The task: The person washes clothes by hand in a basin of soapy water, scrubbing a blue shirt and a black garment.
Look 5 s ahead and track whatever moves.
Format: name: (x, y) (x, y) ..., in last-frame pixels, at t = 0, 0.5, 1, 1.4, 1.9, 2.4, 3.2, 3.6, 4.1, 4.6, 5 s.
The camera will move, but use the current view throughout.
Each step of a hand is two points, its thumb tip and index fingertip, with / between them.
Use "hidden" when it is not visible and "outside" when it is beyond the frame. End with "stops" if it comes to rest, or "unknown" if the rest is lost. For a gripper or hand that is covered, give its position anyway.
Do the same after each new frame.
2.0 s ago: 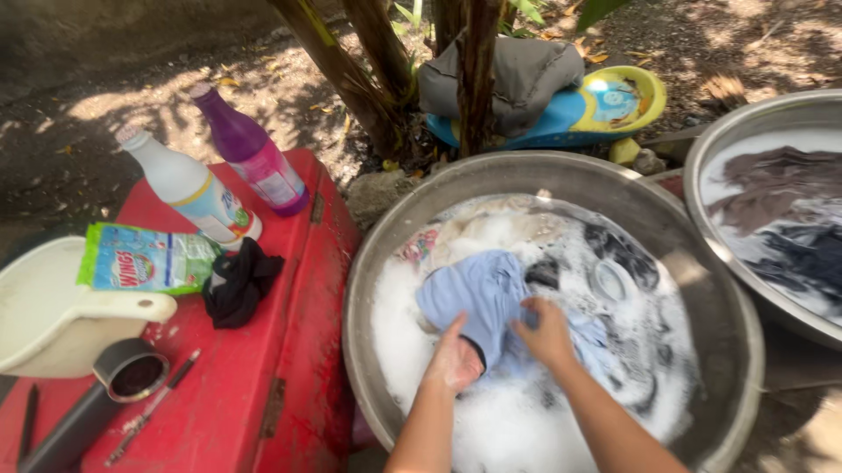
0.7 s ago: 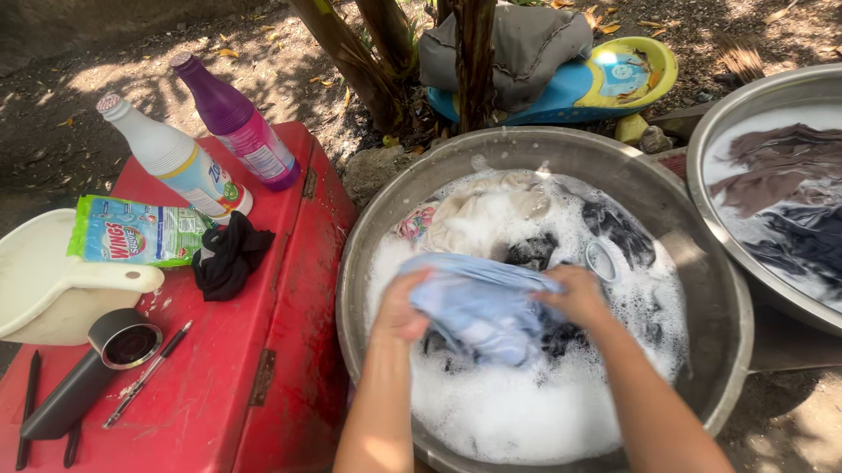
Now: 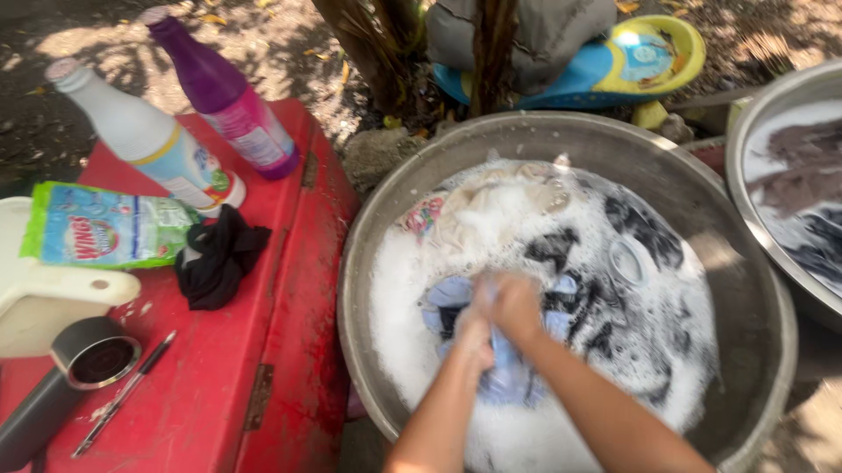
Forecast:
light blue garment with black band: (503, 352) (515, 303) (501, 305) (506, 311) (510, 319) (486, 303) (495, 327) (507, 325) (503, 317) (514, 317) (510, 311)
left hand: (479, 285)/(500, 290) (487, 270)/(499, 264) (480, 300)/(497, 296) (453, 277)/(493, 277) (510, 318)/(490, 312) (415, 268)/(449, 251) (470, 294)/(479, 286) (463, 285)/(476, 276) (481, 281)/(502, 286) (473, 271)/(494, 273) (491, 280)/(510, 284)
right hand: (483, 283)/(489, 284) (521, 319)/(519, 277) (464, 330)/(473, 307) (511, 237)/(530, 240) (511, 315)/(522, 272) (537, 286)/(531, 276) (464, 281)/(456, 268) (454, 294)/(469, 294) (520, 315)/(506, 266) (471, 313)/(476, 296) (485, 290)/(494, 281)

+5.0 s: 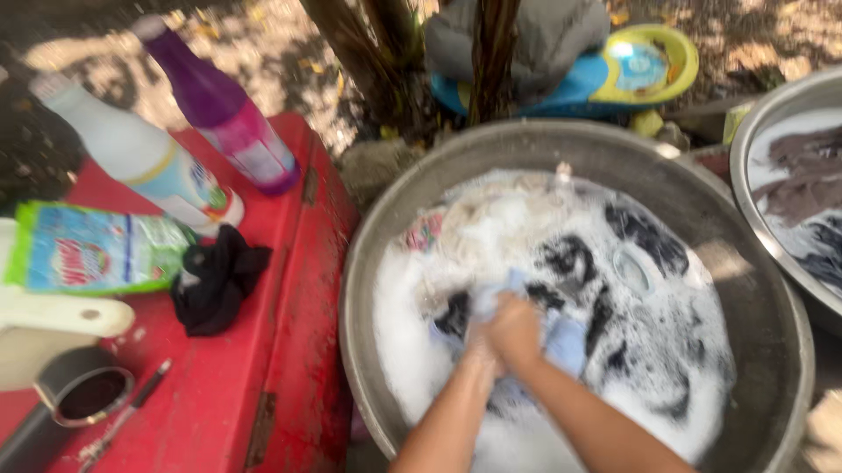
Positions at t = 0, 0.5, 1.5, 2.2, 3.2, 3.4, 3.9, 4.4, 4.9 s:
light blue garment with black band: (520, 331) (540, 326) (517, 317) (521, 293) (523, 330) (528, 342) (504, 322) (526, 355) (546, 339)
left hand: (499, 298)/(518, 302) (512, 315)/(504, 300) (459, 274)/(481, 271) (442, 270)/(460, 261) (467, 280)/(483, 282) (479, 292)/(493, 296) (459, 273)/(470, 278) (484, 293)/(488, 302) (477, 291)/(496, 292)
right hand: (493, 309)/(502, 300) (554, 336)/(536, 283) (538, 259)/(546, 267) (599, 258)/(583, 255) (452, 340)/(459, 323) (462, 294)/(473, 294) (495, 255)/(507, 242) (505, 297)/(516, 286) (454, 320)/(462, 319)

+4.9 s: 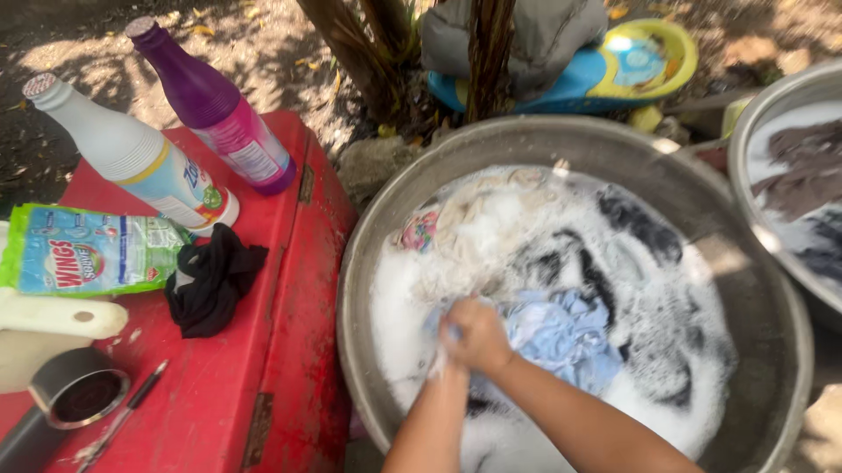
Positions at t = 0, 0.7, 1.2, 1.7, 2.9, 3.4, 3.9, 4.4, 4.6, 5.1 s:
light blue garment with black band: (537, 336) (497, 327) (523, 344) (506, 337) (470, 283) (471, 307) (484, 336) (509, 334) (474, 307) (486, 333)
left hand: (469, 288)/(488, 289) (417, 276)/(445, 273) (483, 289)/(498, 290) (483, 290)/(492, 289) (431, 276)/(418, 250) (370, 283)/(414, 266) (483, 290)/(491, 287) (496, 324)/(484, 304) (388, 303)/(417, 267) (474, 296)/(491, 294)
right hand: (445, 318)/(454, 317) (502, 318)/(496, 298) (469, 309)/(469, 301) (518, 325)/(494, 260) (540, 266)/(565, 211) (533, 292)/(524, 285) (459, 339)/(461, 336) (515, 348)/(493, 280) (530, 320)/(526, 297) (461, 339)/(475, 330)

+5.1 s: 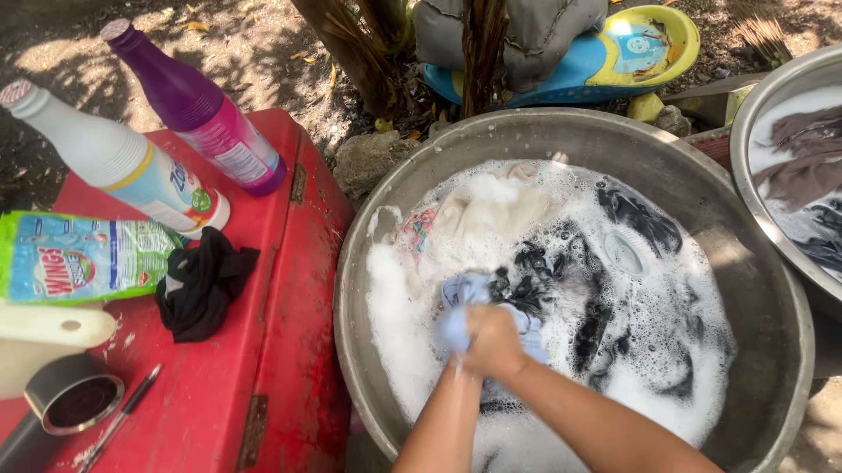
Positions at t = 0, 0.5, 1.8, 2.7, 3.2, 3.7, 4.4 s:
light blue garment with black band: (487, 326) (499, 308) (504, 306) (504, 302) (484, 305) (501, 344) (485, 333)
left hand: (475, 288)/(493, 286) (478, 279)/(489, 284) (454, 277)/(481, 276) (473, 285)/(480, 285) (443, 273)/(448, 271) (490, 311)/(483, 310) (485, 293)/(500, 295)
right hand: (461, 332)/(475, 324) (555, 302)/(540, 253) (513, 257)/(546, 236) (456, 297)/(465, 296) (489, 252)/(499, 240) (506, 324)/(508, 300) (461, 308)/(470, 300)

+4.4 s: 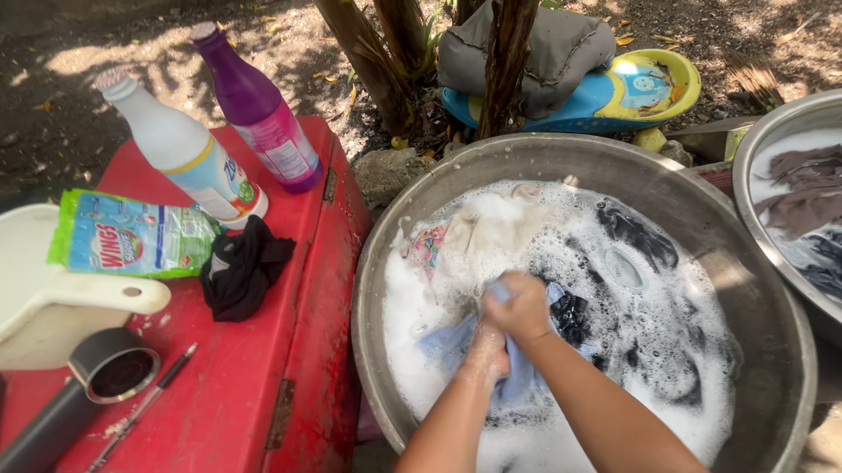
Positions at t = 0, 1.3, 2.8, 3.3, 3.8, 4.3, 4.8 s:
light blue garment with black band: (500, 339) (525, 345) (523, 340) (561, 340) (558, 380) (601, 344) (658, 183)
left hand: (500, 301)/(514, 303) (489, 294)/(508, 299) (519, 297)/(532, 302) (576, 280)/(574, 282) (513, 376)/(497, 362) (475, 260)/(491, 238) outside
right hand: (479, 312)/(488, 305) (480, 313)/(488, 313) (526, 294)/(523, 300) (595, 296)/(558, 252) (619, 380)/(623, 371) (714, 276)/(678, 252) outside

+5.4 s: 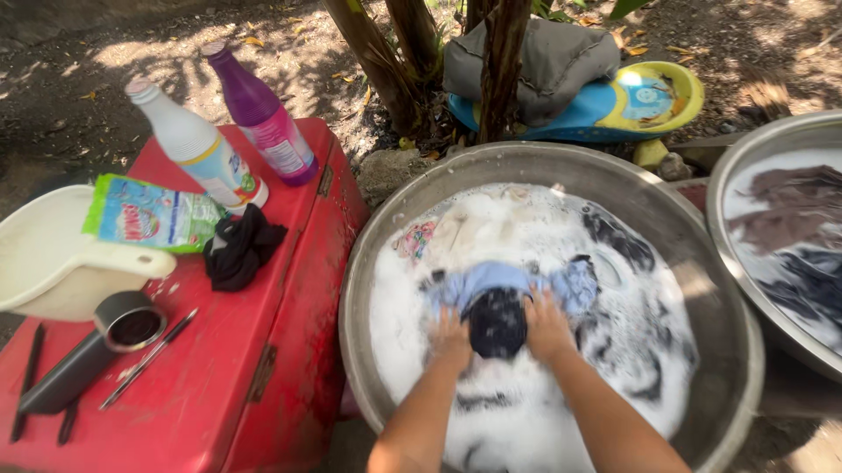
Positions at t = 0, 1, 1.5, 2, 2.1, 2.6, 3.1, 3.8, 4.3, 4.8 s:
light blue garment with black band: (505, 300) (515, 299) (530, 248) (506, 307) (515, 317) (526, 265) (508, 299) (499, 327) (545, 326) (535, 318)
left hand: (462, 332)/(466, 315) (476, 254)/(465, 219) (552, 138)/(542, 102) (414, 236)/(362, 218) (459, 291)/(409, 244) (529, 303)/(507, 288) (478, 260)/(494, 257) (496, 290)/(509, 280) (521, 377)/(560, 289) (527, 393)/(539, 261)
right hand: (531, 328)/(525, 294) (594, 227)/(562, 212) (495, 294)/(522, 202) (540, 304)/(538, 269) (533, 298)/(526, 256) (564, 233)/(545, 214) (553, 288)/(500, 301) (533, 292)/(490, 310) (566, 289)/(529, 290) (547, 276)/(514, 278)

